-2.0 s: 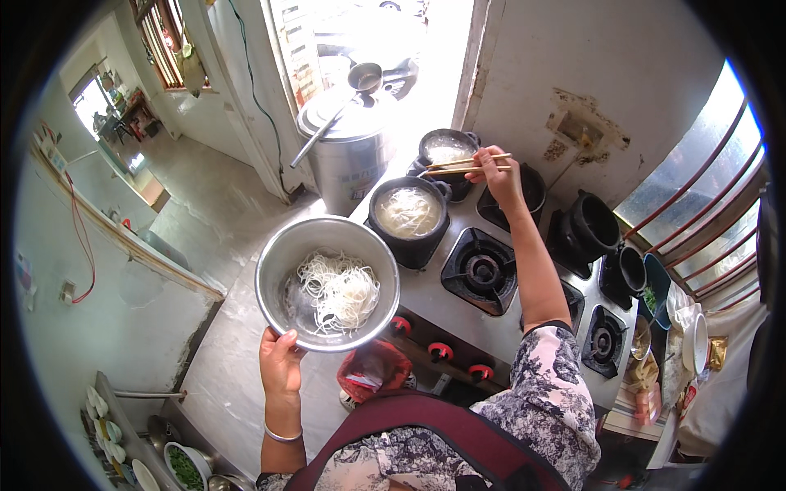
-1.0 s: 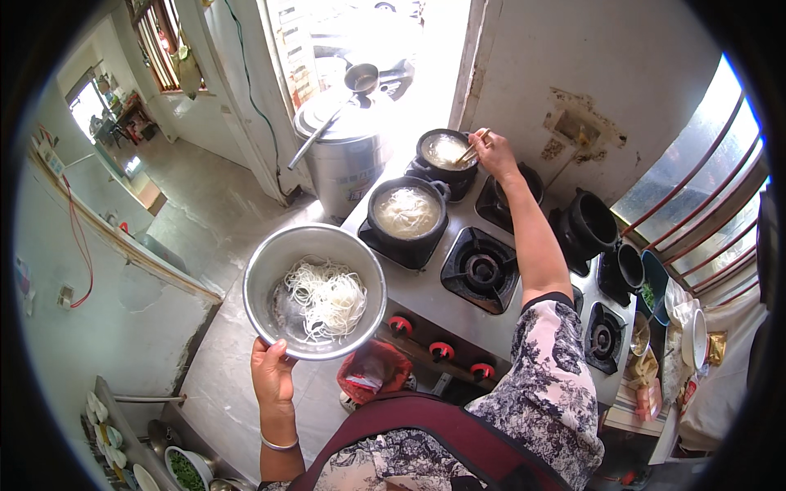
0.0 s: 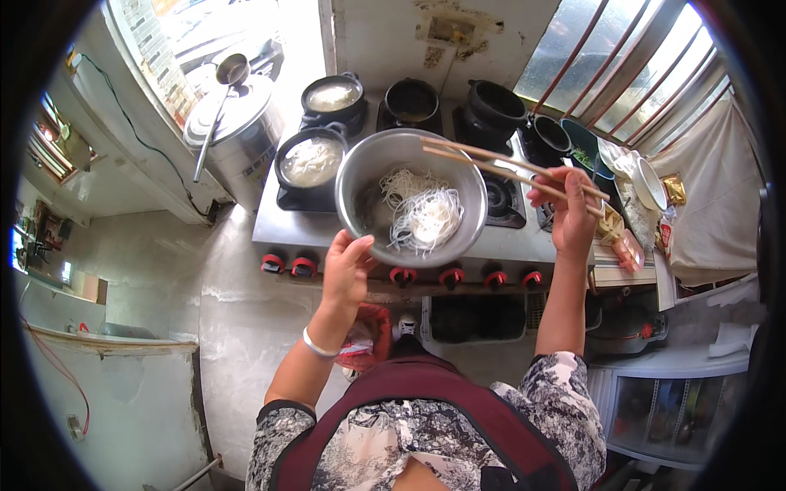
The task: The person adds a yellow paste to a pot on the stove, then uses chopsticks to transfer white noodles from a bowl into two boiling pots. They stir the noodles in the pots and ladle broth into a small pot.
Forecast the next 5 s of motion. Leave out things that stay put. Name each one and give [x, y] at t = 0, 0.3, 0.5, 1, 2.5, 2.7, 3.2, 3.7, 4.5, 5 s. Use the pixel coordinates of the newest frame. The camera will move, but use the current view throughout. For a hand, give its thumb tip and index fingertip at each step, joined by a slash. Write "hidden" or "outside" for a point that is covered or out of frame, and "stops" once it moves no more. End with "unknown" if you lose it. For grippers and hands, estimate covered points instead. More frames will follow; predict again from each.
stainless steel bowl: [411, 198] [417, 161] [418, 158] [426, 152] stops
pair of wooden chopsticks: [513, 171] [520, 176] [494, 164] [504, 157] [514, 154] [524, 150] [507, 169] [520, 153] [527, 154] [529, 154]
bunch of white noodles: [425, 215] [438, 171] [440, 165] [440, 141] [444, 139] [444, 139] [449, 101] [449, 77] [423, 142] [446, 147]
left hand: [367, 239]/[359, 233] [393, 195]/[387, 191] [396, 188]/[392, 185] [428, 156]/[409, 129] [440, 127]/[426, 98] [434, 116]/[424, 113] [444, 49]/[450, 57] [441, 32]/[449, 43] [415, 131]/[416, 117] [431, 143]/[436, 133]
right hand: [574, 175]/[554, 172] [546, 166]/[533, 171] [511, 155]/[501, 159] [544, 168]/[529, 163] [552, 165]/[538, 160] [566, 163]/[550, 158] [529, 162]/[517, 165] [564, 162]/[548, 157] [546, 145]/[532, 151] [562, 153]/[546, 153]

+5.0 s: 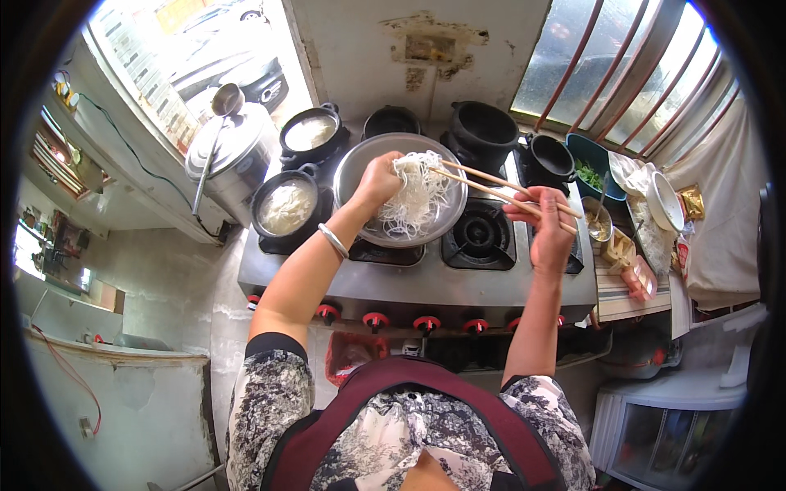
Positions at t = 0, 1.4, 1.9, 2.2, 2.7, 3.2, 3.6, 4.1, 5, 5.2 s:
pair of wooden chopsticks: [506, 194] [499, 154] [504, 183] [475, 174] [498, 91] [343, 105] [332, 85] [381, 109] [426, 184] [442, 178]
bunch of white noodles: [415, 188] [408, 137] [403, 84] [383, 46] [309, 52] [244, 102] [280, 98] [317, 142] [306, 132] [306, 132]
left hand: [407, 180]/[412, 168] [410, 124]/[402, 99] [397, 68]/[399, 54] [375, 33]/[377, 14] [272, 34]/[292, 20] [228, 91]/[234, 79] [267, 89]/[272, 82] [315, 133]/[311, 115] [374, 222]/[348, 199] [353, 226]/[325, 187]
right hand: [546, 191]/[528, 191] [534, 149]/[510, 151] [573, 188]/[548, 181] [533, 181]/[512, 178] [571, 105]/[536, 98] [381, 82]/[364, 95] [342, 74]/[334, 84] [391, 104]/[386, 109] [446, 172]/[435, 177] [465, 164]/[452, 170]

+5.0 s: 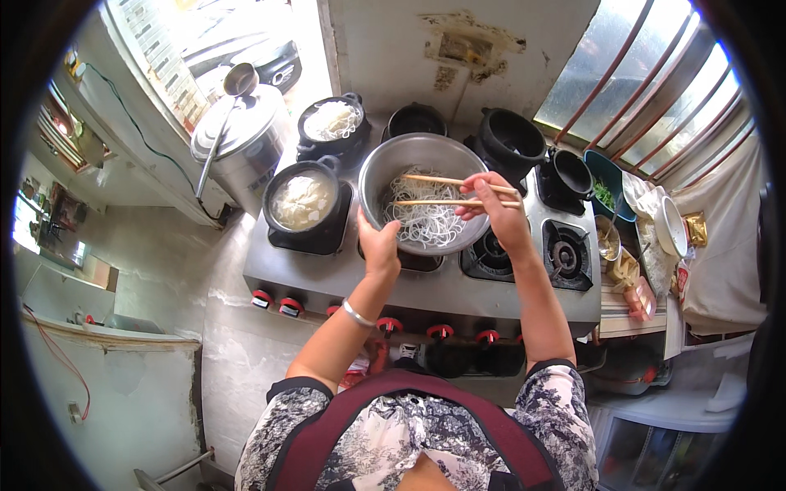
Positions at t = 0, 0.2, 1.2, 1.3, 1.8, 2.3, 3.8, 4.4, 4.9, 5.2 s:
stainless steel bowl: [425, 194] [416, 198] [228, 183] [230, 178] [224, 165] [221, 165] [218, 179] [221, 177] [213, 179] [215, 180]
pair of wooden chopsticks: [458, 193] [475, 188] [295, 185] [301, 179] [349, 180] [302, 185] [229, 183] [249, 194] [289, 189] [279, 192]
left hand: [395, 224]/[369, 197] [377, 227]/[350, 184] [217, 206]/[197, 170] [220, 200]/[201, 164] [214, 194]/[196, 161] [212, 196]/[192, 163] [200, 227]/[174, 199] [202, 216]/[178, 188] stops
right hand: [480, 183]/[468, 186] [501, 177]/[487, 181] [294, 173]/[296, 182] [303, 165]/[304, 174] [355, 163]/[352, 173] [317, 167]/[307, 172] [232, 189]/[230, 184] [262, 187]/[261, 189] [285, 175]/[282, 181] [272, 186]/[271, 193]

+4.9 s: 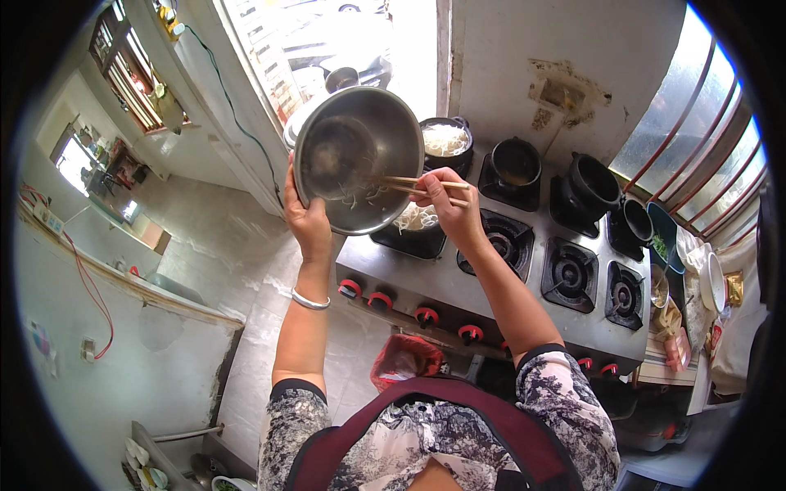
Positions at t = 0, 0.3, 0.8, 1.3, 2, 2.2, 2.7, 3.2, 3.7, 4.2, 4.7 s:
stainless steel bowl: [359, 160] [364, 161] [369, 157] [367, 157] [362, 154] [362, 153] [363, 154] [378, 154] [388, 159] stops
pair of wooden chopsticks: [422, 188] [415, 188] [417, 204] [421, 195] [422, 199] [415, 194] [426, 187] [415, 209] [442, 196] [422, 203] [433, 206]
left hand: [319, 191]/[299, 159] [321, 189]/[304, 155] [326, 186]/[309, 150] [327, 182]/[309, 152] [323, 181]/[305, 151] [323, 181]/[305, 150] [325, 180]/[310, 150] [335, 187]/[332, 151] [342, 194]/[344, 154] stops
right hand: [423, 174]/[415, 180] [412, 181]/[405, 188] [412, 196]/[407, 199] [421, 188]/[413, 190] [419, 192]/[413, 195] [416, 190]/[410, 195] [415, 187]/[415, 184] [410, 208]/[407, 205] [427, 185]/[422, 187] [423, 195]/[421, 197] [419, 199]/[419, 195]

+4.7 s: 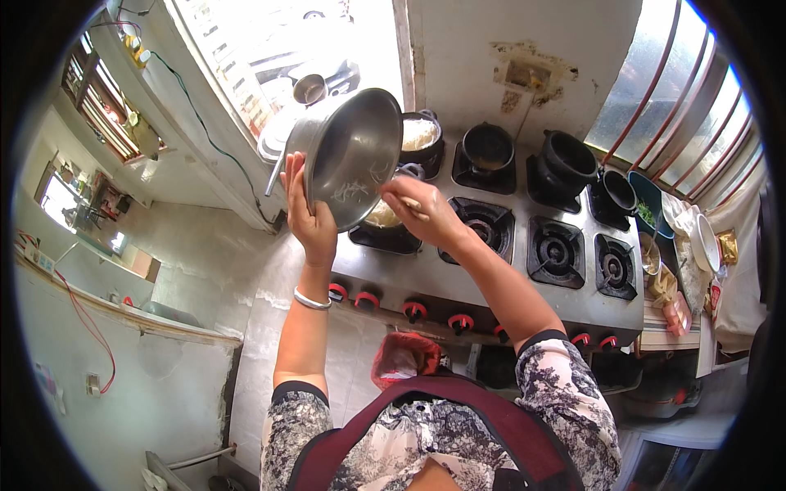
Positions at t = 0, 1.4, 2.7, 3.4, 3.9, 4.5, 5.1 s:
stainless steel bowl: [350, 160] [321, 162] [278, 194] [329, 429] outside outside outside
pair of wooden chopsticks: [404, 200] [406, 237] [457, 227] [353, 364] [353, 430] [343, 482] [347, 485]
left hand: [312, 201]/[305, 162] [293, 191]/[282, 165] [254, 248]/[224, 225] [347, 446]/[326, 442] [396, 490]/outside outside outside
right hand: [388, 195]/[389, 191] [417, 264]/[412, 249] [491, 246]/[477, 233] [378, 333]/[367, 339] [360, 406]/[357, 409] [338, 473]/[339, 473] [344, 476]/[346, 475]

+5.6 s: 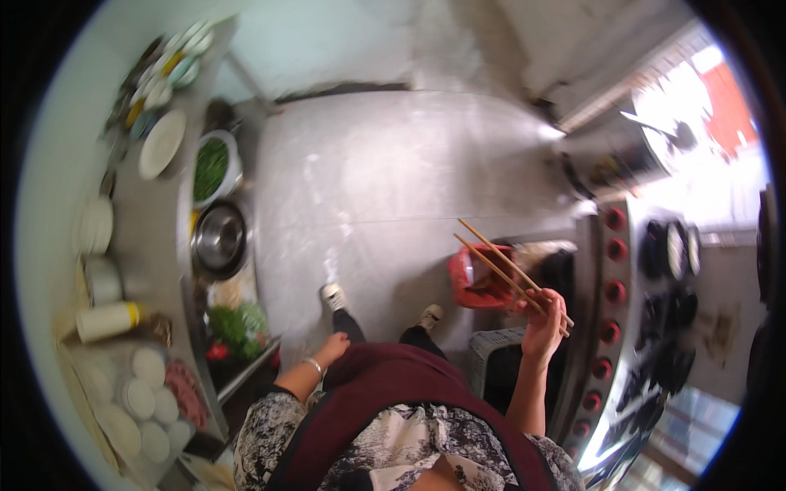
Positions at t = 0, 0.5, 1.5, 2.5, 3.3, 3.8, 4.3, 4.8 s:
pair of wooden chopsticks: [513, 275] [689, 319] [714, 291] [702, 271] [701, 252] [698, 272] stops
bunch of white noodles: [694, 249] [694, 249] [694, 249] [680, 241] [683, 239] [679, 240] [686, 245] [680, 241]
left hand: [349, 342]/[345, 335] [397, 276]/[396, 268] [416, 255]/[417, 254] unknown
right hand: [559, 301]/[545, 290] [693, 340]/[692, 328] [723, 297]/[719, 292] [708, 278]/[705, 273] [700, 250]/[699, 247] [707, 275]/[702, 271] [712, 276]/[706, 273] [707, 269]/[702, 266]

